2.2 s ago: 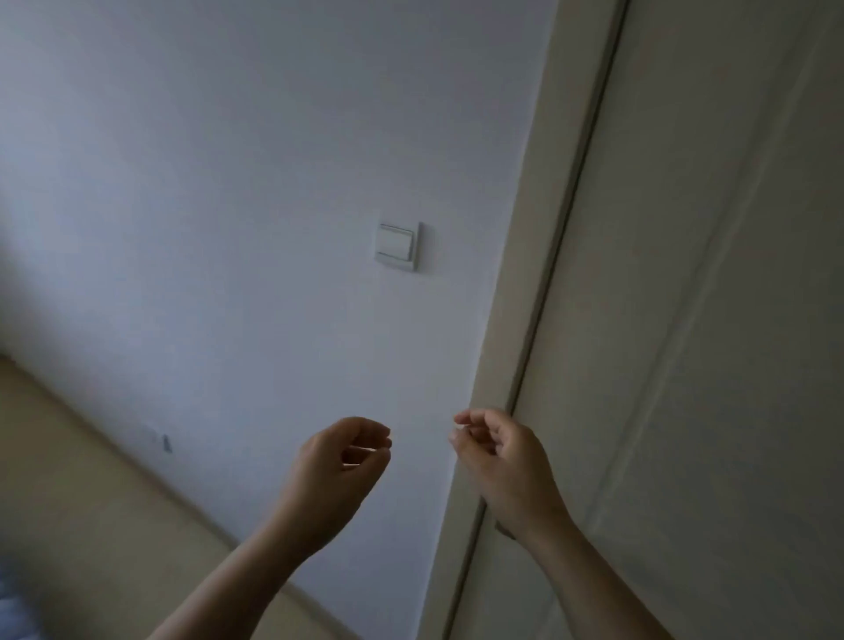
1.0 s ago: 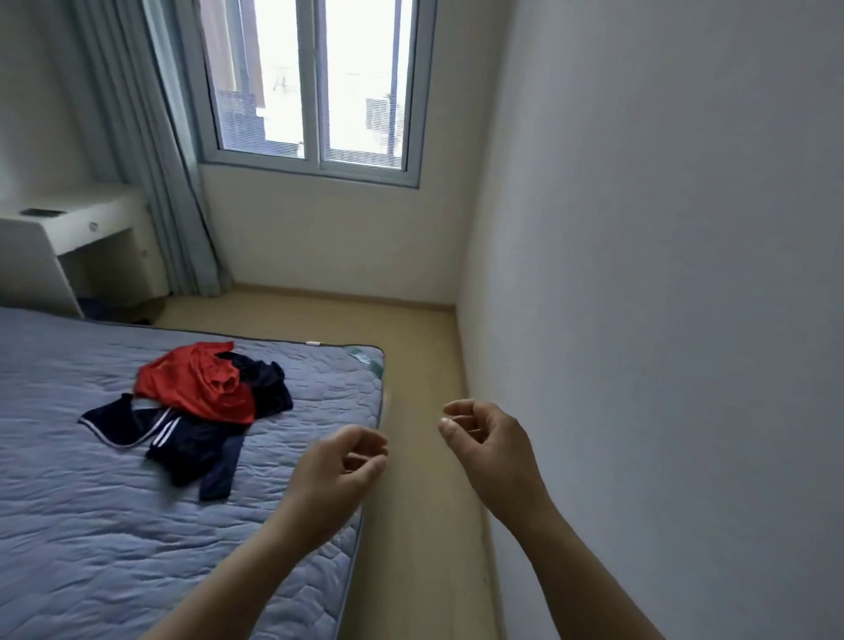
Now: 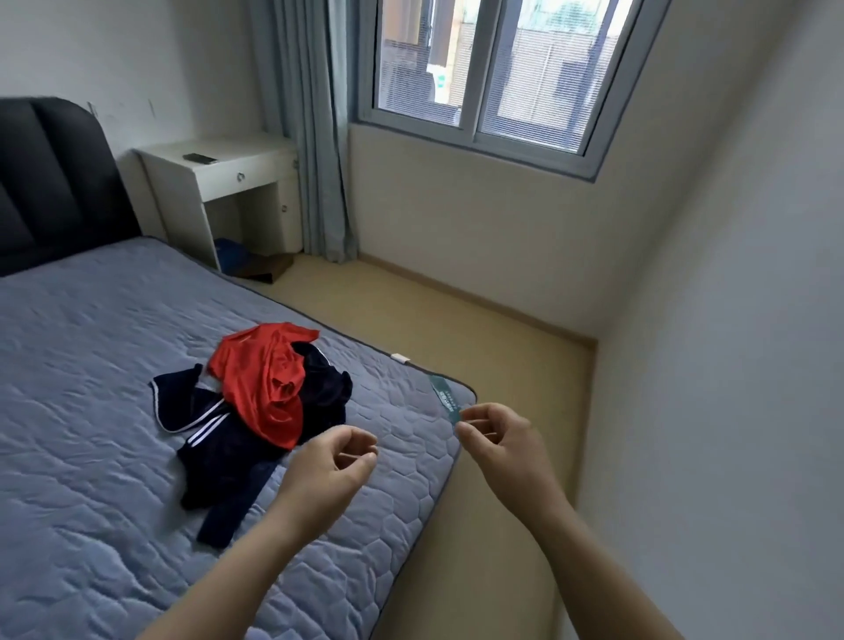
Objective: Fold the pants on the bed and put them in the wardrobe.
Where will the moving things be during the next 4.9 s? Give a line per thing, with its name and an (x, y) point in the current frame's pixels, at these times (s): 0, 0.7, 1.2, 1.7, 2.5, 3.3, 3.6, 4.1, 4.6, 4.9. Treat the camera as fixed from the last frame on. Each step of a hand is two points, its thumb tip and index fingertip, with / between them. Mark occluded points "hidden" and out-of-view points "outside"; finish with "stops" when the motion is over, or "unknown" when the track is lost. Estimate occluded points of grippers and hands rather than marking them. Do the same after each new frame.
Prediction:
navy track pants with white stripes: (237, 451) (237, 451) (237, 451) (237, 451) (307, 417) (353, 436) (346, 442) (336, 431) (344, 423) (319, 376)
left hand: (374, 455)/(378, 447) (381, 370)/(383, 364) (350, 368)/(347, 361) (351, 408)/(343, 408) (330, 433)/(326, 433) (384, 453)/(375, 459) (357, 445)/(356, 446) (334, 414)/(332, 433) (303, 357)/(305, 373) (300, 279)/(308, 291)
right hand: (456, 423)/(458, 417) (442, 329)/(440, 328) (398, 325)/(395, 327) (373, 368)/(367, 368) (341, 412)/(339, 415) (371, 416)/(369, 402) (347, 407)/(346, 408) (385, 398)/(388, 395) (361, 363)/(355, 363) (337, 306)/(330, 303)

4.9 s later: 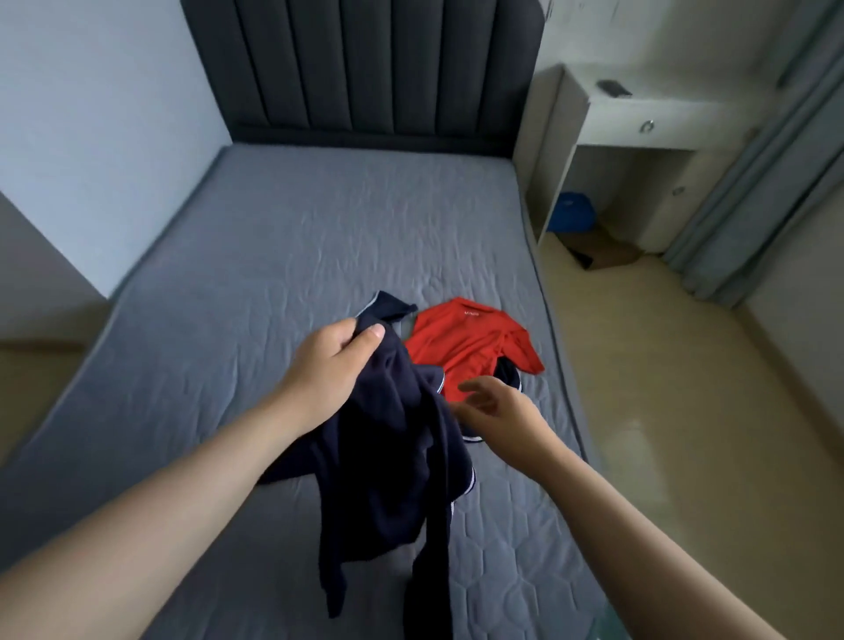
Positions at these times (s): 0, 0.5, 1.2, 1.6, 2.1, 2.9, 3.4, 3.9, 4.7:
navy track pants with white stripes: (385, 455) (272, 384) (331, 321) (405, 309) (335, 365) (396, 202) (497, 246) (526, 279) (521, 233)
left hand: (377, 325)/(359, 358) (237, 5)/(237, 139) (233, 131)/(307, 233) (344, 322)/(343, 277) (375, 108)/(350, 123) outside (414, 110)/(400, 88) outside outside
right hand: (450, 407)/(456, 389) (463, 285)/(462, 290) outside outside (631, 120)/(637, 111) outside outside outside outside

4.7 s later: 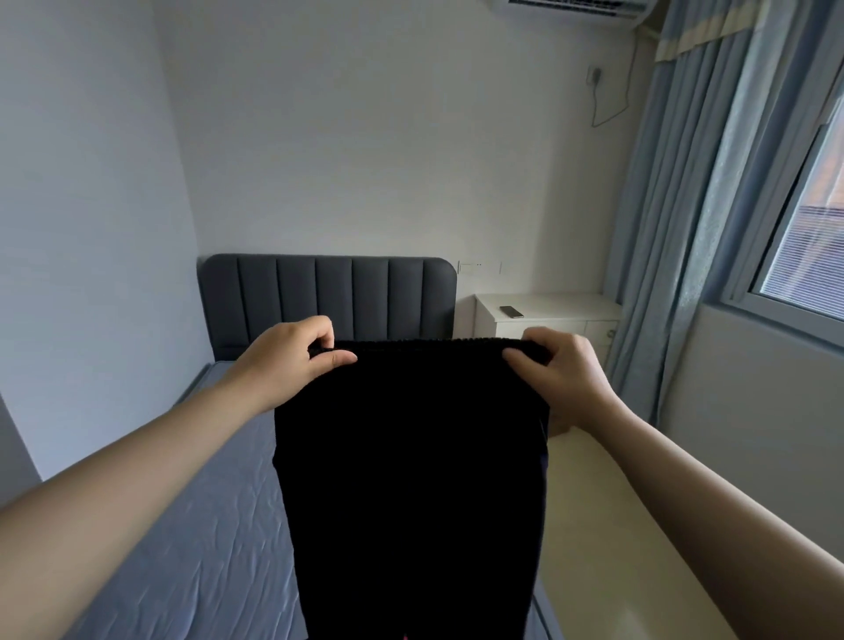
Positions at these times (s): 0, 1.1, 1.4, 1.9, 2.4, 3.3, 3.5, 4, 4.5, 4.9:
navy track pants with white stripes: (411, 482) (423, 470) (404, 480) (396, 503) (372, 505) (386, 483) (388, 463) (394, 474) (369, 496) (370, 489)
left hand: (356, 354)/(319, 354) (425, 347)/(425, 326) (417, 395)/(397, 335) (369, 418)/(376, 368) (322, 399)/(330, 386) (333, 375)/(341, 366) (362, 346)/(343, 315) (373, 370)/(364, 309) (383, 357)/(372, 343) (381, 346)/(370, 330)
right hand: (508, 352)/(533, 369) (464, 358)/(463, 333) (459, 382)/(427, 348) (447, 386)/(414, 381) (455, 372)/(444, 375) (422, 379)/(438, 371) (405, 335)/(420, 295) (391, 358)/(388, 342) (430, 472)/(442, 480) (434, 501)/(433, 505)

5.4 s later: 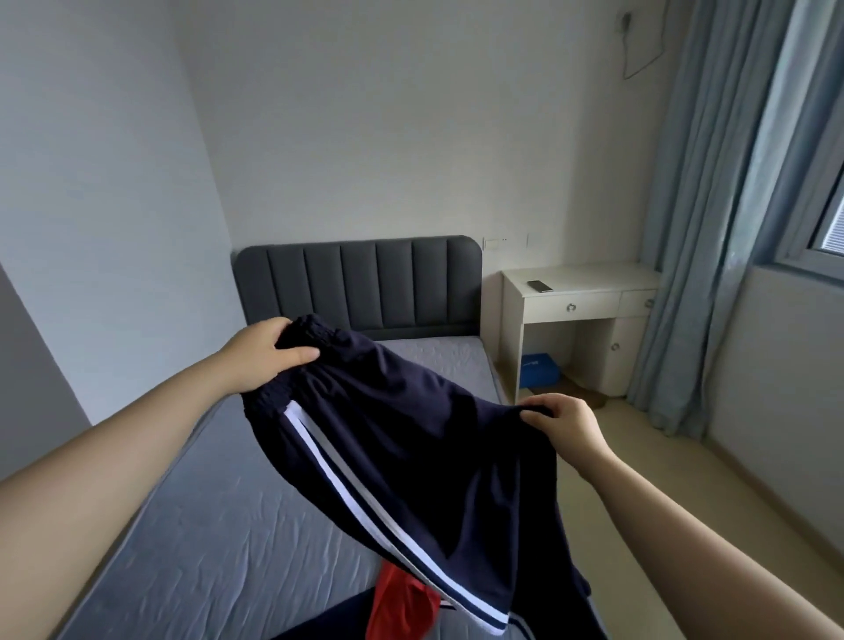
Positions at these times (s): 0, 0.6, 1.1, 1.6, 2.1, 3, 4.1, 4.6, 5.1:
navy track pants with white stripes: (429, 475) (532, 494) (669, 535) (669, 598) outside outside outside outside outside
left hand: (319, 348)/(311, 338) (444, 383)/(416, 364) (636, 391)/(623, 385) (575, 430)/(563, 422) (221, 633)/(217, 637) outside outside outside outside
right hand: (523, 416)/(522, 405) (626, 427)/(625, 414) (813, 517)/(794, 506) (752, 499)/(740, 494) (383, 612)/(386, 615) outside outside outside outside

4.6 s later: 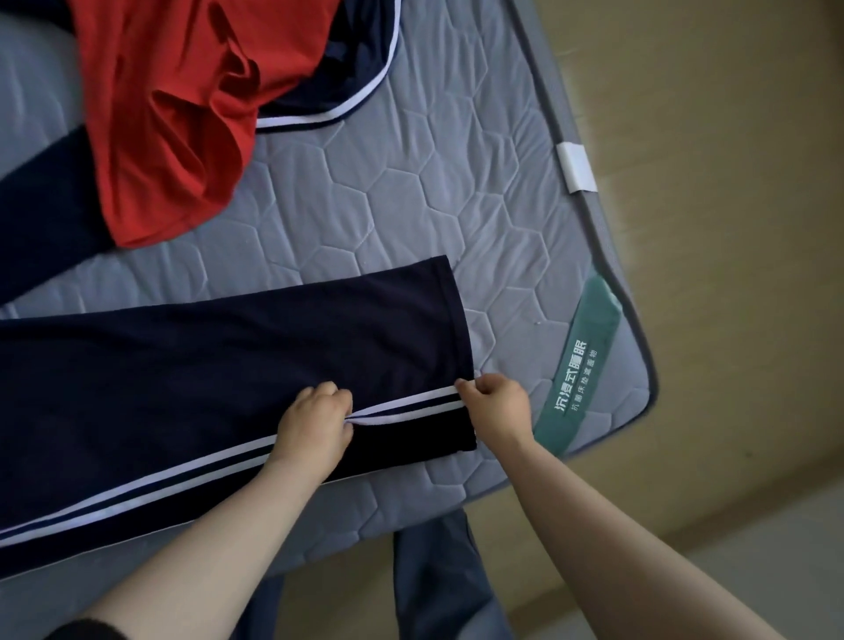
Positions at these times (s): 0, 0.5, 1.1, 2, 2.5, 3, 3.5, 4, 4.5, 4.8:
navy track pants with white stripes: (211, 402) (182, 416) (195, 411) (211, 411) (238, 390) (211, 387) (165, 404) (135, 416) (115, 418) (107, 424)
left hand: (351, 414)/(348, 405) (339, 469)/(341, 460) (370, 356)/(350, 299) (385, 344)/(382, 343) (404, 305)/(400, 306) (355, 372)/(345, 364) (275, 476)/(255, 454) (226, 474)/(221, 461) (197, 485)/(190, 467) (185, 489)/(177, 491)
right hand: (462, 380)/(473, 404) (467, 436)/(484, 471) (453, 363)/(463, 356) (454, 306)/(444, 305) (447, 352)/(456, 367) (494, 310)/(494, 335) (410, 366)/(418, 340) (327, 431)/(328, 399) (341, 443)/(326, 401) (346, 439)/(328, 421)

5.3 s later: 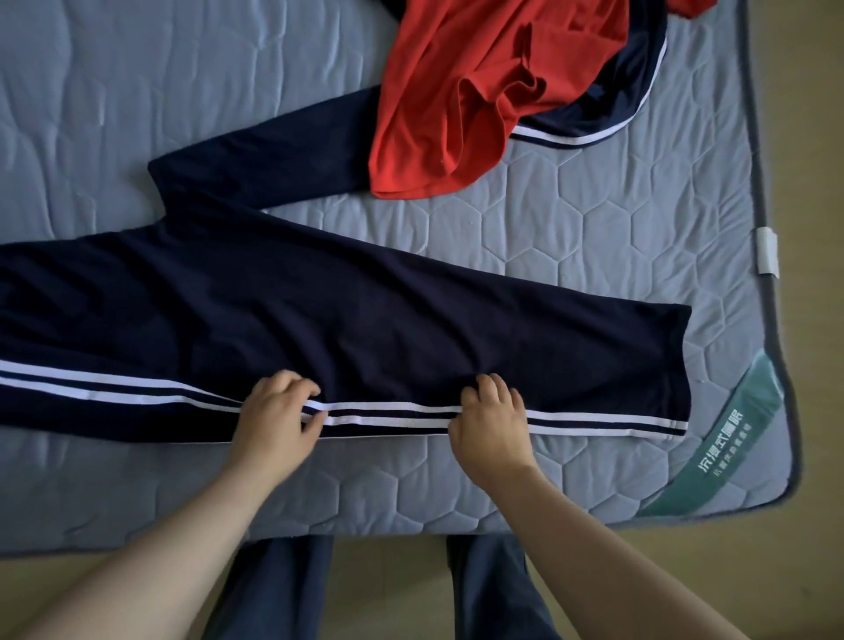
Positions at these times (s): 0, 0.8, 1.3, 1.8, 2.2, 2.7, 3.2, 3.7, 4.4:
navy track pants with white stripes: (330, 337) (274, 341) (270, 340) (269, 336) (214, 329) (363, 333) (408, 347) (408, 343) (402, 348)
left hand: (315, 416)/(310, 397) (130, 451)/(128, 434) (91, 401)/(64, 384) (18, 364)/(5, 400) outside (291, 394)/(282, 327) (296, 382)/(296, 354) (331, 371)/(327, 344) (526, 388)/(525, 371)
right hand: (458, 411)/(464, 387) (299, 470)/(269, 438) (201, 410)/(215, 400) (172, 383)/(176, 365) (202, 380)/(211, 356) (402, 348)/(398, 365) (379, 351)/(399, 356) (458, 343)/(458, 356) (635, 406)/(622, 410)

